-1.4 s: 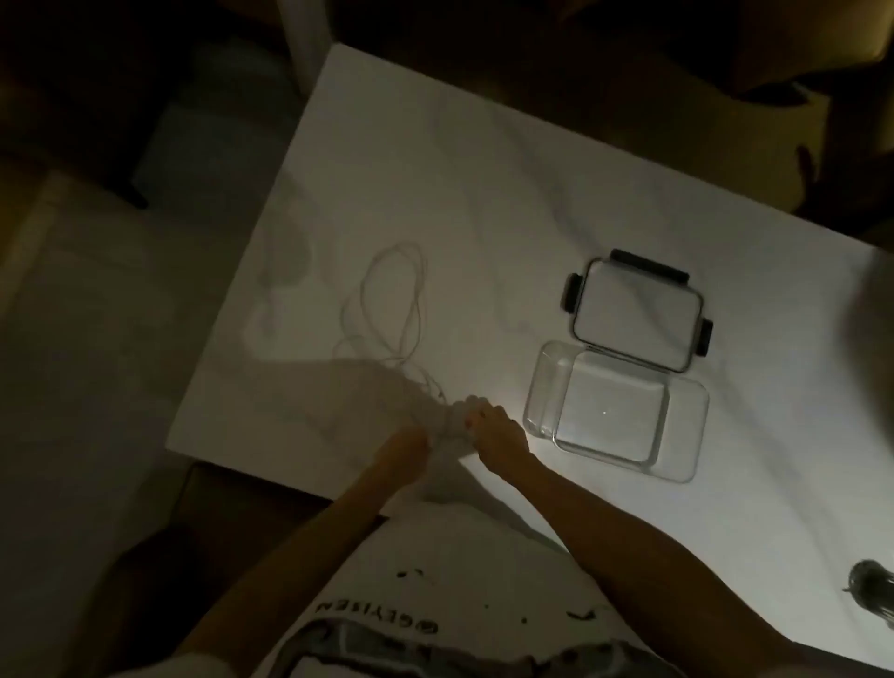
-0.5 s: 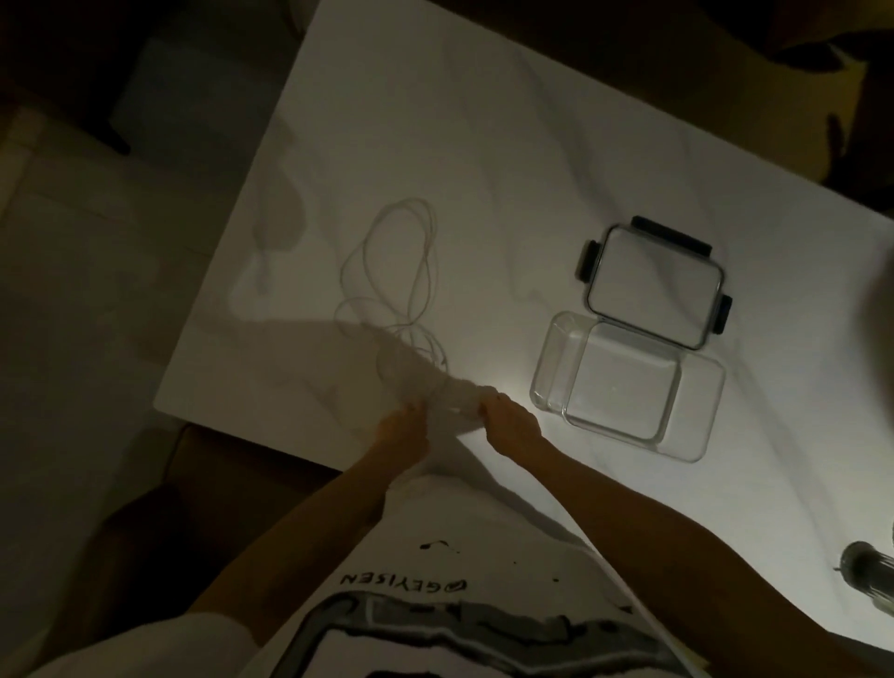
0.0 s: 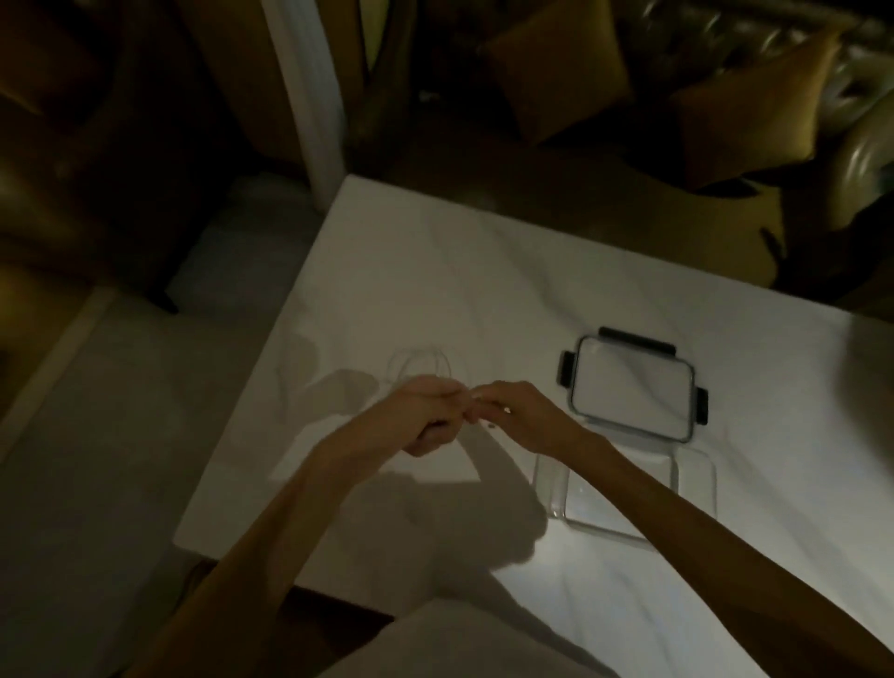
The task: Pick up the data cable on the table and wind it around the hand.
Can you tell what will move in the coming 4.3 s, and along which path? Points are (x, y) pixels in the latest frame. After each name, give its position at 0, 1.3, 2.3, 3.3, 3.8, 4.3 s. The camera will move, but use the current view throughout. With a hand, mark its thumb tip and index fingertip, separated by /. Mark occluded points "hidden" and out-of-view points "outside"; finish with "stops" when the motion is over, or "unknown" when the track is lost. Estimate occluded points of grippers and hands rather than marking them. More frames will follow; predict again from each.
white data cable: (441, 380) outside outside outside outside outside
left hand: (469, 394)/(471, 422) outside unknown
right hand: (469, 405)/(457, 417) (575, 99)/(485, 147) outside unknown

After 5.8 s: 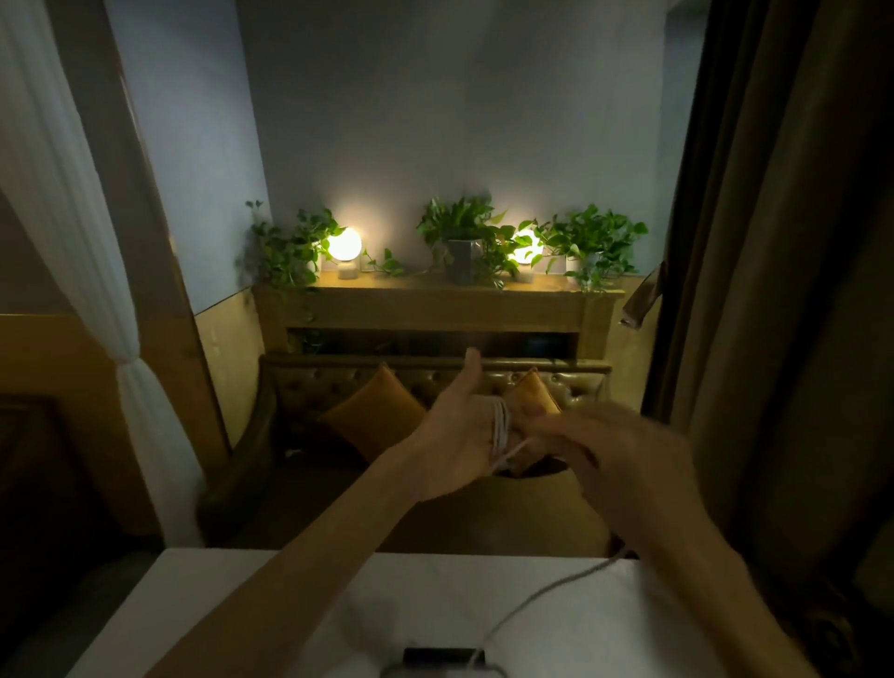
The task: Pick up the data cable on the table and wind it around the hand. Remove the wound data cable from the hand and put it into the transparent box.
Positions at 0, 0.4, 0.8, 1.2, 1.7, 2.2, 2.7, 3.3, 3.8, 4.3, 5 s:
white data cable: (500, 431) (513, 430) (502, 439) (509, 449) (533, 485) (553, 509) (554, 474) (516, 457) (492, 509) (493, 503) (519, 501)
left hand: (479, 350)/(554, 407) (478, 331)/(572, 398) (478, 351)/(561, 418) (481, 350)/(568, 423) (524, 407)/(591, 457) (593, 507)/(596, 532) (568, 493)/(570, 486) (536, 450)/(533, 462) (494, 461)/(500, 481) (491, 464)/(509, 475) (491, 461)/(495, 462)
right hand: (554, 431)/(534, 426) (508, 428)/(499, 427) (537, 447)/(536, 436) (512, 453)/(499, 456) (545, 463)/(533, 444) (553, 457)/(523, 456) (561, 465)/(556, 446) (504, 445)/(516, 426) (504, 443)/(493, 451) (498, 427)/(500, 440) (540, 423)/(529, 431)

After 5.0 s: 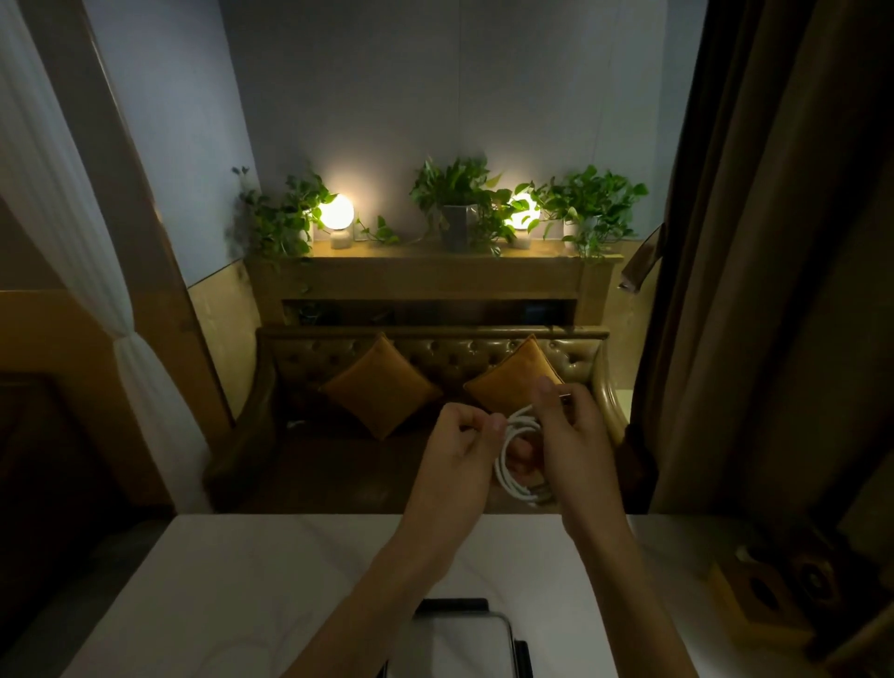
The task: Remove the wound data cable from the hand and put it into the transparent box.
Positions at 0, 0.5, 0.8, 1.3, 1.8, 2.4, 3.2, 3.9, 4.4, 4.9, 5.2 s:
white data cable: (525, 454) (526, 448) (533, 446) (525, 451) (514, 447) (532, 454) (481, 465) (478, 470) (470, 541) outside outside
left hand: (497, 417)/(501, 419) (492, 414)/(501, 410) (499, 425)/(506, 417) (525, 451)/(515, 421) (532, 485)/(505, 402) (490, 451)/(491, 459) (453, 424)/(471, 428) (460, 448)/(469, 436) (461, 529)/(459, 508) outside outside
right hand: (546, 379)/(535, 388) (550, 376)/(529, 381) (564, 371)/(543, 375) (544, 378)/(537, 384) (534, 383)/(530, 390) (581, 382)/(572, 380) (494, 430)/(482, 435) (494, 461)/(496, 412) (482, 531)/(474, 510) outside outside

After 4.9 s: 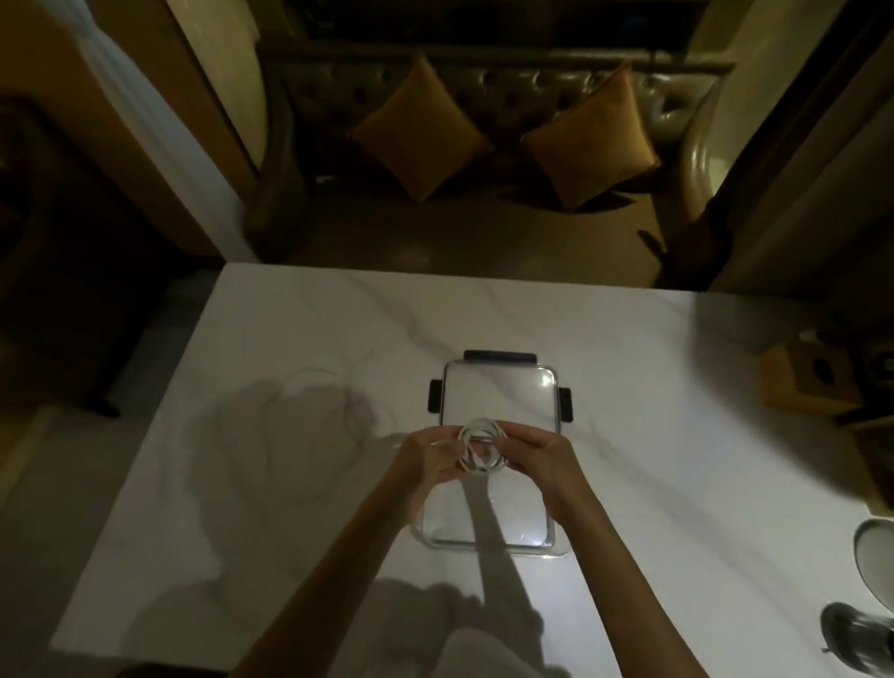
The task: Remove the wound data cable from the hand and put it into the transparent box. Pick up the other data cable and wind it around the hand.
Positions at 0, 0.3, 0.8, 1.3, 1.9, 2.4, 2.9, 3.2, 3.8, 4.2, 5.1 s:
white data cable: (482, 446) (462, 460) (450, 468) (453, 470) (453, 472) (453, 472) (453, 472) (453, 472) (453, 472) hidden hidden
white data cable: (328, 419) (328, 419) (328, 419) (328, 419) (328, 419) (328, 419) (309, 406) (310, 406) (193, 395) (243, 10) hidden
left hand: (463, 443)/(472, 444) (426, 463)/(434, 462) (430, 510)/(432, 505) (424, 508)/(429, 503) (422, 510)/(426, 502) (268, 469)/(272, 472) (321, 430)/(326, 430) (329, 437)/(334, 436) (292, 339)/(317, 334) outside unknown
right hand: (497, 443)/(494, 426) (474, 461)/(474, 448) (457, 476)/(460, 462) (460, 474)/(464, 468) (486, 471)/(480, 461) (389, 408)/(385, 410) (351, 381)/(351, 369) (380, 401)/(382, 407) (296, 289)/(282, 275) outside outside

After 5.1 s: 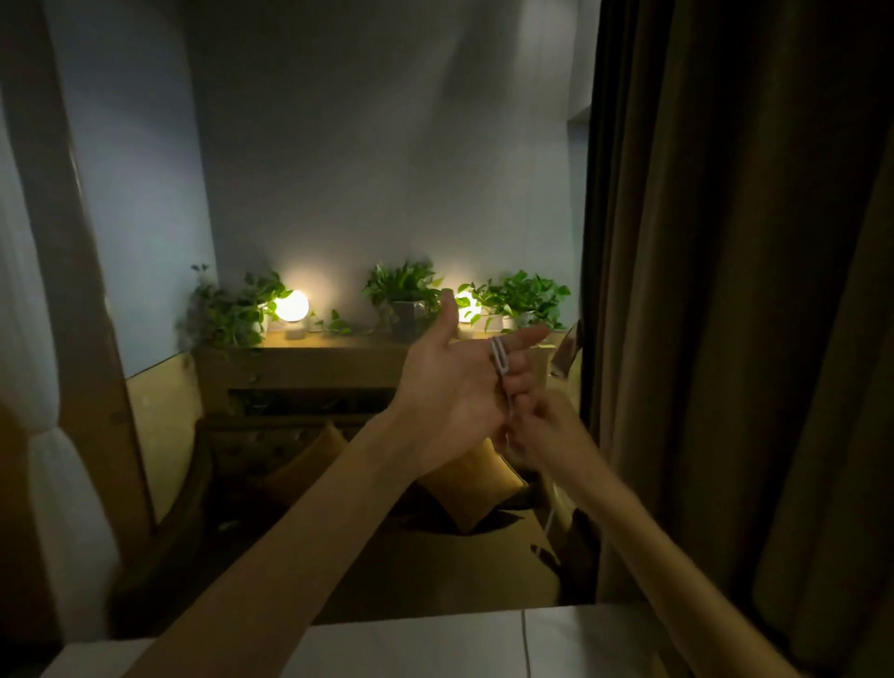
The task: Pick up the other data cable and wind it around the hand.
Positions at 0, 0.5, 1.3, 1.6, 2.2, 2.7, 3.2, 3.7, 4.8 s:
white data cable: (501, 366) (481, 392) (482, 369) (530, 433) (498, 389) (522, 412) (552, 440) (525, 460) (513, 438)
left hand: (455, 292)/(554, 341) (435, 310)/(503, 333) (435, 299)/(494, 334) (526, 364)/(559, 440) (480, 329)/(529, 375) (481, 332)/(538, 382) (516, 350)/(575, 412) (510, 391)/(560, 458) (483, 362)/(534, 399)
right hand: (497, 401)/(494, 431) (506, 458)/(491, 470) (488, 440)/(470, 455) (558, 398)/(562, 393) (499, 489)/(490, 520) (517, 466)/(505, 487) (530, 412)/(525, 421) (557, 447)/(549, 441) (512, 478)/(498, 492)

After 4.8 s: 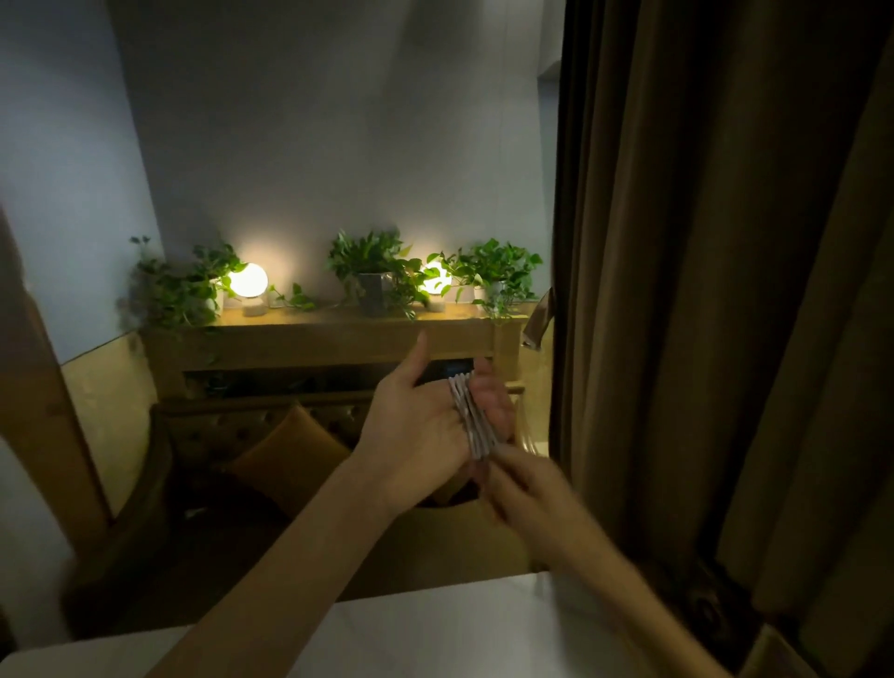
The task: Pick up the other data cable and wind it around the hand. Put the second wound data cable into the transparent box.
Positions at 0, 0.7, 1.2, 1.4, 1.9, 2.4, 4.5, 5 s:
white data cable: (472, 415) (485, 497) (464, 500) (473, 516) (504, 505) (479, 506) (444, 503) (459, 517)
left hand: (437, 330)/(495, 370) (519, 462)/(523, 496) (492, 458)/(514, 490) (507, 476)/(527, 509) (550, 462)/(527, 514) (528, 473)/(516, 510) unknown
right hand: (473, 460)/(458, 476) (505, 444)/(470, 461) (501, 463)/(462, 471) (502, 479)/(474, 502) (521, 490)/(482, 500) (507, 489)/(473, 502) (465, 480)/(459, 474) (471, 468)/(464, 475)

